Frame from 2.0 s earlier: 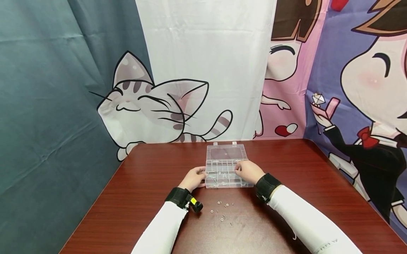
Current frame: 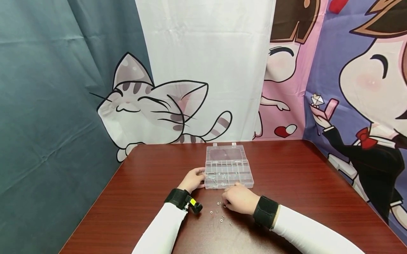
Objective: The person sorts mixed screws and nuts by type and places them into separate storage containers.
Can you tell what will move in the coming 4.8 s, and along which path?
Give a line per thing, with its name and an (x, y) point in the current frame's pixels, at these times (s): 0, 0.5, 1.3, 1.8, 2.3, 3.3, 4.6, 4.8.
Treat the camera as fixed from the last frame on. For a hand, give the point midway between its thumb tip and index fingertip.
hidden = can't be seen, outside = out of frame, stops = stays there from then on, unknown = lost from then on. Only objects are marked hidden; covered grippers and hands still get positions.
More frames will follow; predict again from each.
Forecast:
small silver nut: (225, 205) (227, 194) (237, 177) (237, 177) hidden hidden hidden hidden
small silver nut: (218, 203) (218, 203) (218, 203) (218, 203) (218, 203) (217, 203) (220, 197) (224, 187)
right hand: (222, 205) (223, 195) (232, 180) (232, 180) (232, 179) (213, 205) (215, 200) (219, 191)

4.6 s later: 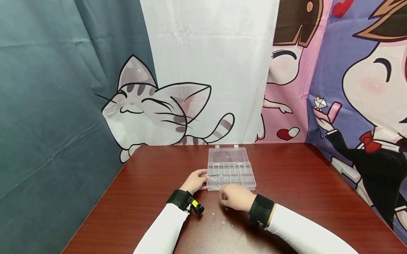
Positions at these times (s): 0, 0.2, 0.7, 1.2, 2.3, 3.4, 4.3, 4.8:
small silver nut: (222, 198) (226, 189) (240, 179) (241, 180) hidden hidden hidden hidden
small silver nut: (213, 214) (213, 214) (213, 214) (213, 214) (213, 214) (212, 213) (213, 212) (223, 192)
right hand: (217, 201) (221, 193) (234, 181) (235, 182) (224, 189) (209, 216) (211, 212) (218, 197)

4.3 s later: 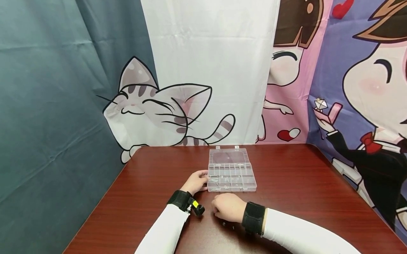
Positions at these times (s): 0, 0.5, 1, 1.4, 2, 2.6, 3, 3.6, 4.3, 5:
small silver nut: (214, 212) (223, 193) (241, 180) (242, 180) hidden hidden hidden hidden hidden hidden
small silver nut: (224, 224) (224, 224) (224, 224) (224, 224) (224, 224) (224, 224) (224, 224) (222, 223) (223, 222) (226, 203)
right hand: (212, 213) (218, 197) (236, 181) (236, 182) (236, 183) (231, 185) (219, 209) (220, 225) (221, 223) (222, 205)

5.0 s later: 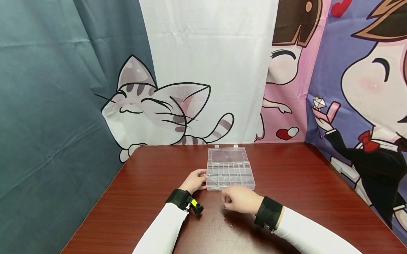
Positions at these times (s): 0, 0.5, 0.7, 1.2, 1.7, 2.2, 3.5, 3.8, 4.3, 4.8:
small silver nut: (225, 202) (237, 176) (239, 177) (240, 177) hidden hidden hidden hidden hidden hidden
tiny silver screw: (231, 226) (231, 226) (231, 226) (231, 226) (231, 226) (231, 226) (231, 224) (230, 219) (242, 176) (246, 171)
right hand: (221, 204) (232, 178) (234, 178) (235, 179) (235, 180) (230, 187) (230, 225) (230, 220) (238, 178) (242, 173)

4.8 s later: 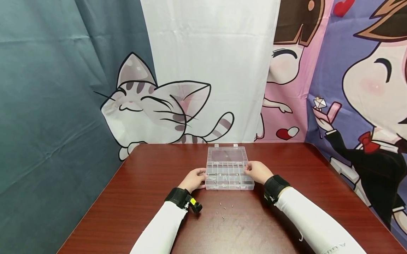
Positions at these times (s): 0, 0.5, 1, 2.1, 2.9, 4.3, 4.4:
tiny silver screw: (232, 205) (232, 205) (232, 205) (231, 206) (232, 205) (244, 171) (245, 170)
right hand: (241, 173) (240, 173) (240, 174) (228, 208) (230, 206) (240, 173) (242, 172)

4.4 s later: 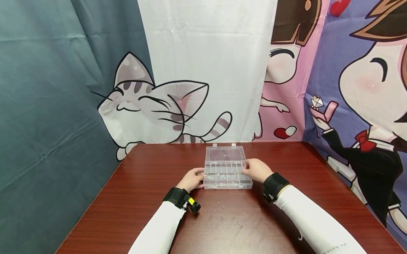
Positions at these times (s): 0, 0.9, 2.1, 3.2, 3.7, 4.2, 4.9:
tiny silver screw: (223, 207) (223, 207) (223, 207) (221, 207) (224, 202) (240, 169) (247, 169)
right hand: (241, 171) (242, 173) (226, 188) (219, 208) (222, 201) (238, 172) (242, 172)

